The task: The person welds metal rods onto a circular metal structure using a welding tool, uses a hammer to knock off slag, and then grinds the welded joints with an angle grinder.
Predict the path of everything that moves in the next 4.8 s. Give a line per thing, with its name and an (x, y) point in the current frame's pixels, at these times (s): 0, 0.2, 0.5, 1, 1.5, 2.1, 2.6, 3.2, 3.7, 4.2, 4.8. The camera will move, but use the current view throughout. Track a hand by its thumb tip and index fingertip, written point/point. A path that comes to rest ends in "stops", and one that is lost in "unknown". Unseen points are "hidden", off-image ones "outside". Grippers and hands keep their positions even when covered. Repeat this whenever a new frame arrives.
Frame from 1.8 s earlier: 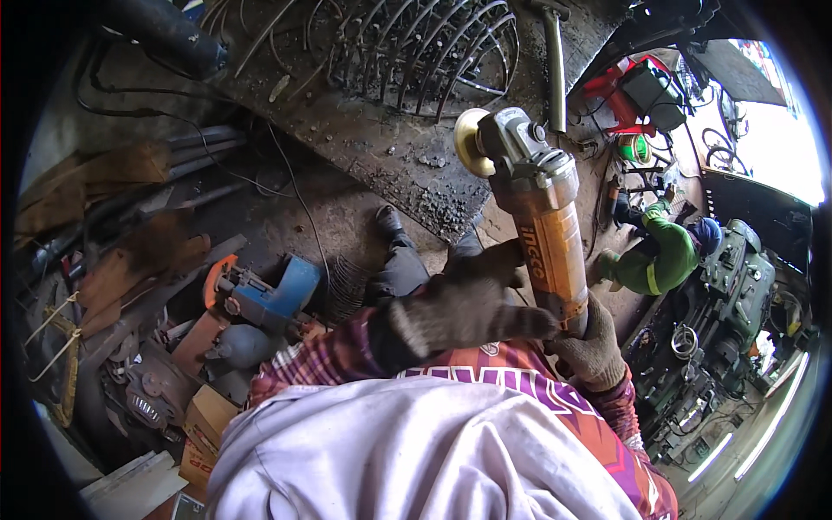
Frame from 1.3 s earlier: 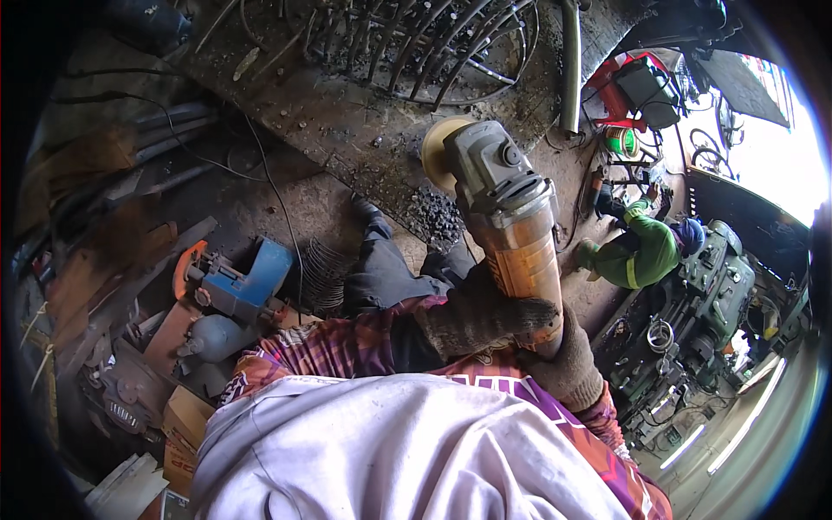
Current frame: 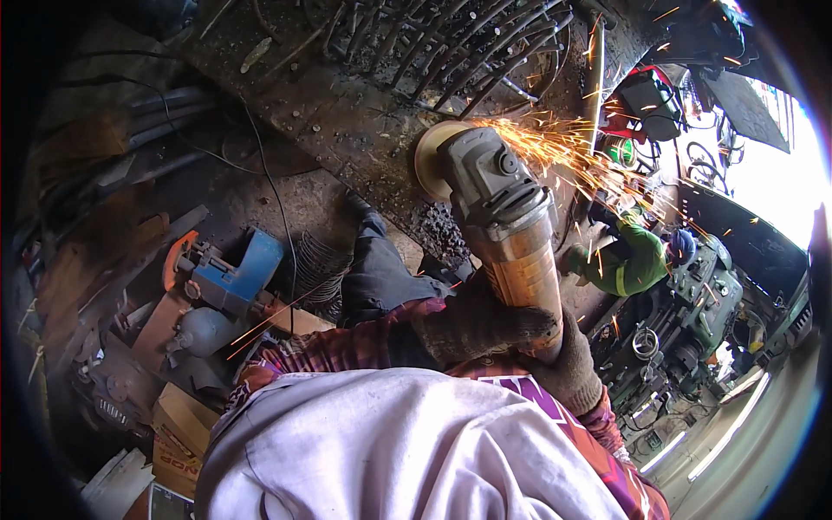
orange angle grinder: (514, 243) (514, 243) (514, 242) (512, 241) (503, 243) (502, 240) (502, 242) (494, 264) (600, 244) (637, 117) (625, 20)
left hand: (548, 326)/(549, 289) (546, 330)/(545, 279) (546, 326)/(546, 272) (544, 327)/(551, 282) (539, 329)/(543, 271) (532, 334)/(536, 274) (534, 324)/(535, 267) (525, 353)/(524, 281) (595, 319)/(591, 257) (667, 178)/(621, 138) (557, 226)/(538, 191)
right hand: (513, 356)/(543, 295) (514, 353)/(544, 297) (512, 350)/(541, 294) (509, 353)/(542, 295) (507, 348)/(535, 294) (500, 353)/(536, 295) (501, 354)/(535, 296) (502, 368)/(536, 302) (552, 356)/(572, 291) (573, 227)/(606, 191) (623, 106)/(612, 90)

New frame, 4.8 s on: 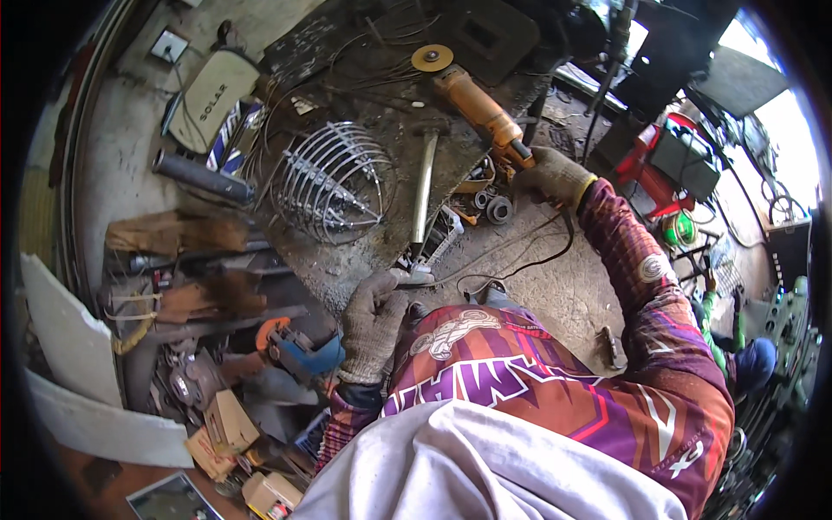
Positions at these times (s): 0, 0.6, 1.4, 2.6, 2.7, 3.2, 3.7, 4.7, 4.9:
orange angle grinder: (477, 107) (475, 87) (453, 101) stops
metal-handled hammer: (428, 159) (428, 159) (422, 192) (332, 293) (346, 273) (356, 265) (353, 260) (348, 271) (354, 268)
left hand: (405, 296)/(395, 276) (388, 310)/(377, 292) (288, 268)/(277, 257) (283, 218)/(273, 214) stops
right hand: (515, 181)/(516, 172) (526, 126)/(546, 105) (413, 235)/(434, 214) (345, 310)/(358, 294) (363, 291)/(374, 278) (369, 282)/(386, 268) (365, 276)/(385, 260) (358, 288)/(381, 274) (367, 281)/(383, 271)

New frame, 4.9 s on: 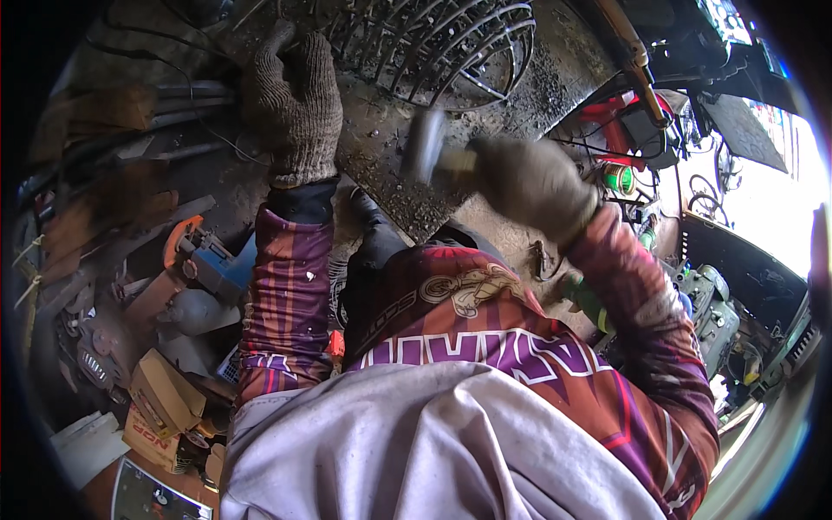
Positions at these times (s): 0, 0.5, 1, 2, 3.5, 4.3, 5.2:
metal-handled hammer: (442, 153) (438, 149) (424, 183) (549, 190) (582, 64) (565, 75) (578, 54)
left hand: (320, 41)/(292, 28) (328, 40)/(295, 26) (328, 41)/(296, 28) (423, 96)/(383, 14) (418, 158)/(388, 130) (405, 171)/(378, 143) (407, 172)/(379, 142)
right hand: (461, 177)/(479, 166) (456, 178)/(477, 162) (447, 210)/(468, 191) (539, 223)/(544, 204) (589, 84)/(567, 86) (600, 116)/(569, 103) (606, 94)/(582, 79)

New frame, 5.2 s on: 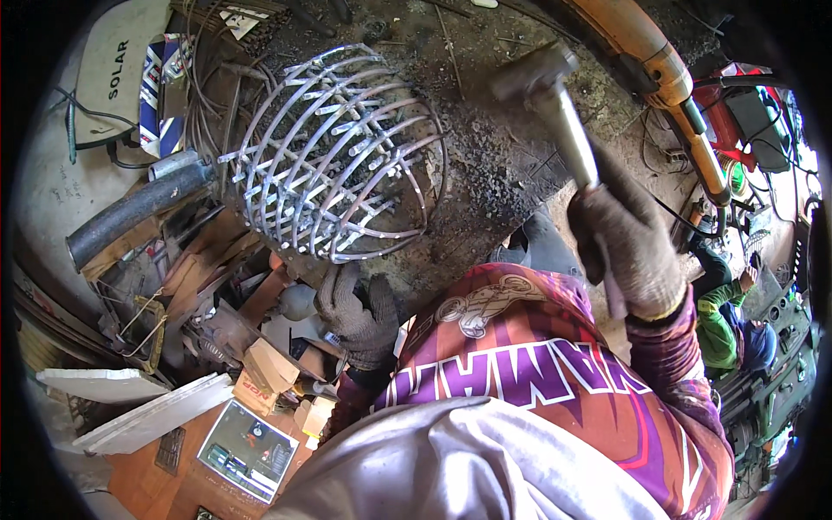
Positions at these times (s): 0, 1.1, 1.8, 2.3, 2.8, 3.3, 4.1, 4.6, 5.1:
metal-handled hammer: (553, 107) (567, 122) (549, 150) (495, 158) (570, 157) (546, 96) (538, 70) stops
right hand: (584, 188)/(575, 140) (578, 210)/(572, 165) (530, 233)/(540, 186) (515, 235)/(523, 182) (570, 232)/(566, 195) (564, 179)/(565, 142) (500, 246)/(477, 223) (501, 242)/(474, 221) (495, 228)/(475, 215)

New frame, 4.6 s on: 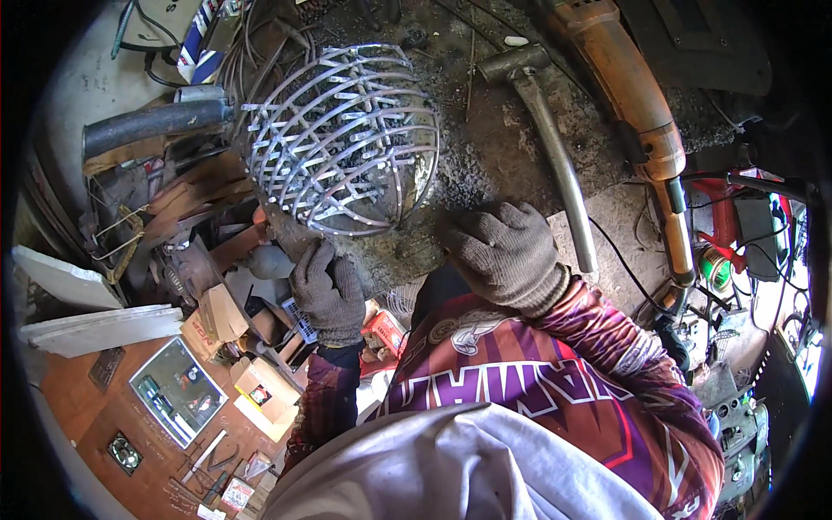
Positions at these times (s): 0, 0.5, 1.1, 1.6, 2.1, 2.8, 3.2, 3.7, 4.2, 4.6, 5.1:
left hand: (349, 259)/(329, 242) (348, 254)/(331, 239) (346, 251)/(331, 239) (346, 249)/(332, 237) (346, 252)/(331, 242) (373, 253)/(358, 233) (371, 247)/(358, 227) (379, 319)/(365, 303) outside outside outside
right hand: (463, 257)/(444, 230) (462, 243)/(447, 225) (465, 237)/(448, 221) (471, 232)/(455, 218) (470, 230)/(454, 215) (548, 316)/(552, 302) (564, 321)/(571, 309) (556, 298)/(560, 291) (582, 289)/(583, 286) (580, 289)/(582, 284) (580, 280)/(577, 275)

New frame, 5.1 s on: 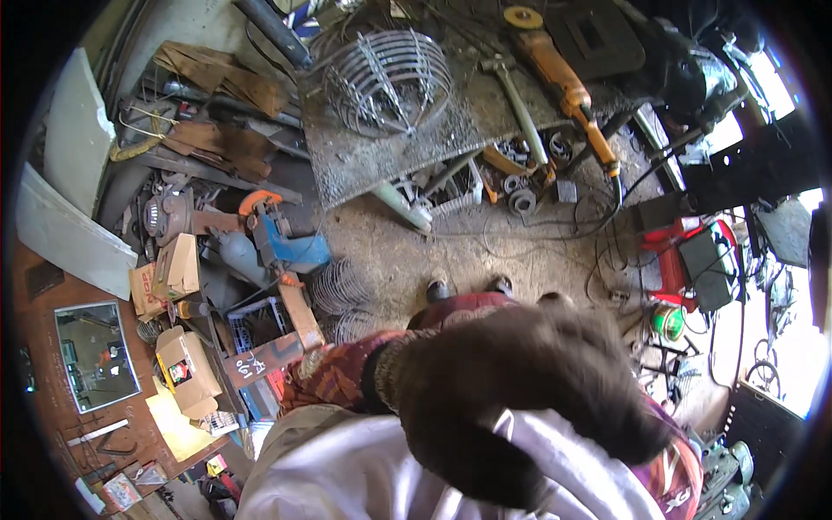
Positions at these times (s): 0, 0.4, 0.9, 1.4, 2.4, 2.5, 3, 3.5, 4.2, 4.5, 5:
curved metal rod: hidden hidden hidden hidden (348, 46) (351, 50) (362, 51) (340, 8) (409, 87) (408, 93) (413, 96)
left hand: outside outside/(529, 519) (328, 163)/(342, 148) (342, 90)/(340, 71) (314, 59)/(321, 52) (317, 73)/(325, 62) (343, 97)/(345, 92) (297, 57)/(304, 50) (347, 132)/(359, 121) (366, 132)/(360, 124) (372, 131)/(364, 126)
right hand: (538, 308)/(535, 304) (546, 299)/(549, 300) (527, 273)/(530, 278) (503, 280)/(507, 284) (493, 283)/(500, 285) (493, 282)/(500, 283) (492, 273)/(500, 274) (489, 274)/(498, 275) (469, 110)/(473, 103) (467, 105)/(474, 104) (470, 99)/(478, 99)

